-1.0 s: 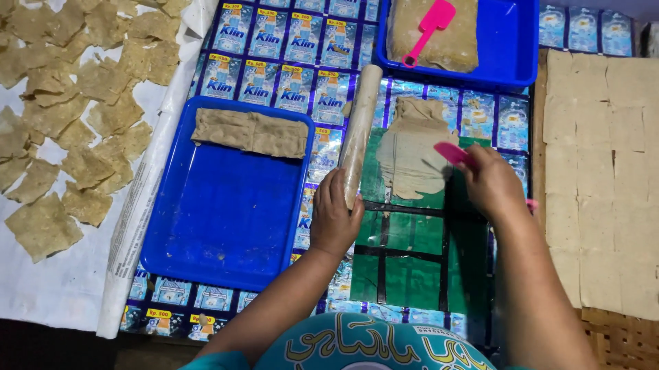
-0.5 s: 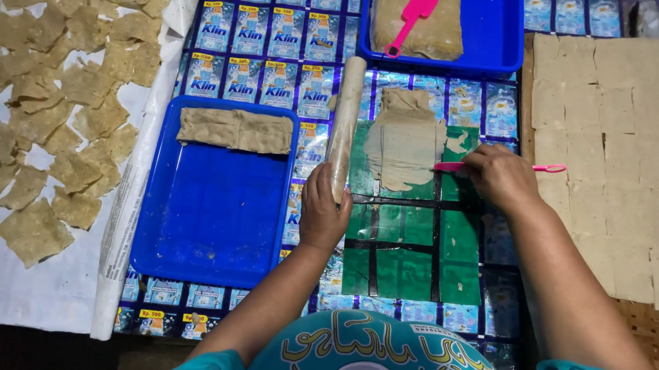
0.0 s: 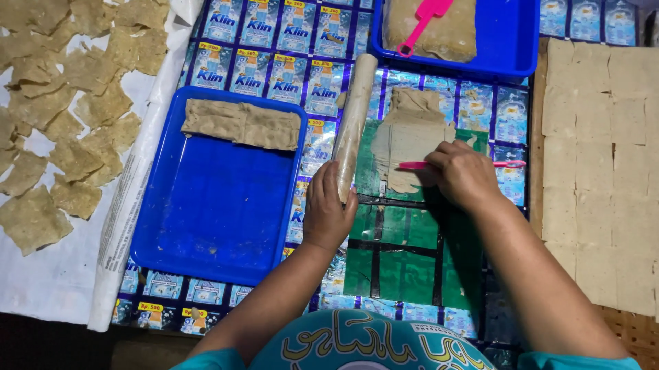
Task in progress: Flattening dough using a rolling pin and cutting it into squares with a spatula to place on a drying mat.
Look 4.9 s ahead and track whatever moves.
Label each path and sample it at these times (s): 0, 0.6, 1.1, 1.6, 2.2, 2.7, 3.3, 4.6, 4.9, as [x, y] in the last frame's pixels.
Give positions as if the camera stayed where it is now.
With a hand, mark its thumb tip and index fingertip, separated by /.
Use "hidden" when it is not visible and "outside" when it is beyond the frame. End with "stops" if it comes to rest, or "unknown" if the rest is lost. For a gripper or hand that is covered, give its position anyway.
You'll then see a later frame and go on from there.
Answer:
pink spatula: [448, 165] [497, 135] [477, 129] [425, 128] [490, 208] [495, 152] [463, 204] [486, 174] [461, 193]
thin dough square: hidden hidden hidden hidden [417, 150] [417, 150] [417, 150] [422, 137] [397, 131]
left hand: [352, 189]/[337, 162] [352, 190]/[334, 161] [352, 189]/[334, 160] [352, 187]/[337, 161] [352, 187]/[337, 161] [352, 186]/[338, 159] [354, 188]/[340, 162] [431, 154]/[425, 149] [405, 135]/[398, 131]
right hand: [434, 171]/[434, 170] [481, 140]/[479, 132] [453, 138]/[460, 129] [412, 135]/[417, 130] [476, 201]/[465, 191] [482, 142]/[491, 144] [455, 200]/[464, 210] [464, 180]/[460, 173] [453, 205]/[452, 182]

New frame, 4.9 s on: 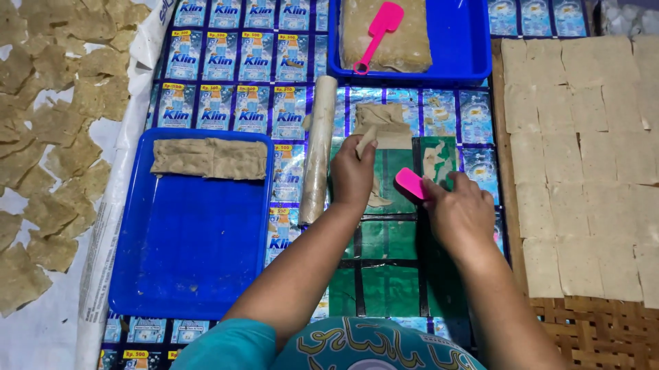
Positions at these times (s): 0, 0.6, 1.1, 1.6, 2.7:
pink spatula: [427, 195] [484, 247] stops
thin dough square: [366, 142] [398, 186] [524, 253] outside outside
left hand: [375, 144]/[368, 141] [387, 171]/[385, 168] [459, 244]/[454, 236] [463, 257]/[464, 234] [470, 256]/[473, 233]
right hand: [429, 207]/[426, 185] [426, 193]/[422, 187] [545, 253]/[546, 252] outside outside

